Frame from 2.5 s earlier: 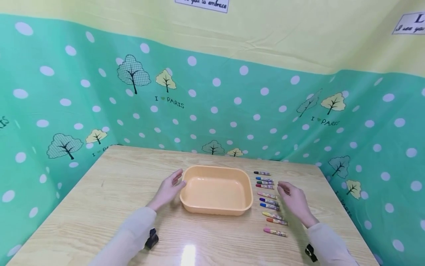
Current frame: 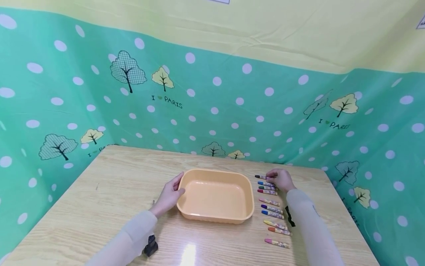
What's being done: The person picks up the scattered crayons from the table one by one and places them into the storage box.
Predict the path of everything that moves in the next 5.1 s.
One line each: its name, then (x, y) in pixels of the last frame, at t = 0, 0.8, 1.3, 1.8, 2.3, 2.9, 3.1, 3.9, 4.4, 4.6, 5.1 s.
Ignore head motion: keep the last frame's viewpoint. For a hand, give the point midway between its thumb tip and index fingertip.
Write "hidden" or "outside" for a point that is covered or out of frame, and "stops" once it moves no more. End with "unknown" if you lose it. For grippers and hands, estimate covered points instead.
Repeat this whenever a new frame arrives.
black crayon: (263, 177) (263, 175) (262, 166) (248, 165) (225, 172) (216, 179) (215, 180) (216, 186) stops
right hand: (265, 179) (265, 177) (265, 168) (250, 167) (227, 175) (217, 181) (216, 183) (217, 187) (216, 181) (218, 177) (252, 165)

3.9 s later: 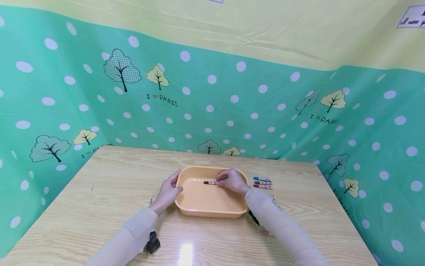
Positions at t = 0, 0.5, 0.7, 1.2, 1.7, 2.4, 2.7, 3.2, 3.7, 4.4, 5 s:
light blue crayon: (262, 179) (262, 179) (262, 179) (262, 179) (262, 179) (262, 179) (262, 179) (261, 176) (262, 175) (255, 165) (234, 169)
right hand: (214, 183) (213, 178) (215, 174) (248, 160) (264, 173) (264, 178) (264, 179) (263, 178) (265, 176) (257, 166) (236, 170)

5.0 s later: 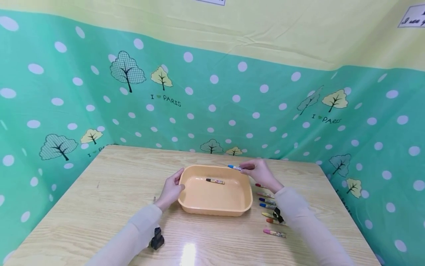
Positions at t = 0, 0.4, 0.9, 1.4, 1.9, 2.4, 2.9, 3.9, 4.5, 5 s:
light blue crayon: (236, 168) (226, 173) (216, 177) (214, 182) stops
right hand: (238, 169) (227, 175) (216, 179) (217, 184) (217, 181) (216, 177) (236, 169) (268, 181) stops

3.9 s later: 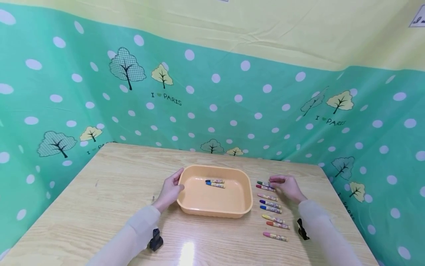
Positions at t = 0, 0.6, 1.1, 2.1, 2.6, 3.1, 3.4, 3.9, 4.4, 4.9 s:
green crayon: (265, 183) (265, 183) (265, 183) (261, 173) (244, 170) (224, 179) (217, 181) (215, 185) stops
right hand: (269, 183) (267, 184) (266, 184) (264, 175) (247, 171) (225, 180) (218, 183) (215, 187) (215, 186) (215, 182)

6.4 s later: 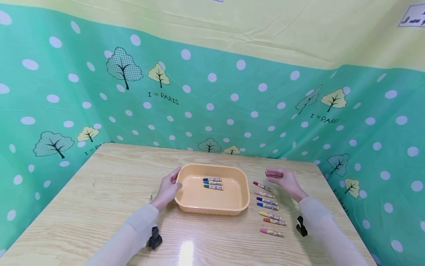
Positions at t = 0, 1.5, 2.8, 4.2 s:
red crayon: (262, 186) (261, 184) (226, 176) (214, 200)
right hand: (266, 176) (262, 185) (227, 178) (212, 186)

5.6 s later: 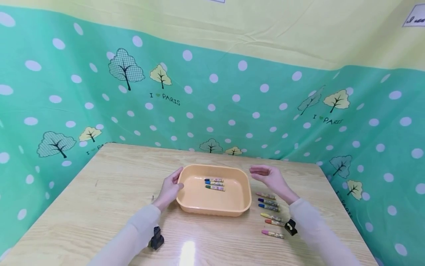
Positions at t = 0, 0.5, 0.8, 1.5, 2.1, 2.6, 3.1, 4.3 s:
peach crayon: (266, 195) (266, 195) (266, 195) (265, 194) (265, 191) (268, 181) (248, 174) (214, 187)
right hand: (249, 172) (267, 181) (269, 189) (267, 194) (268, 194) (270, 183) (249, 176) (215, 187)

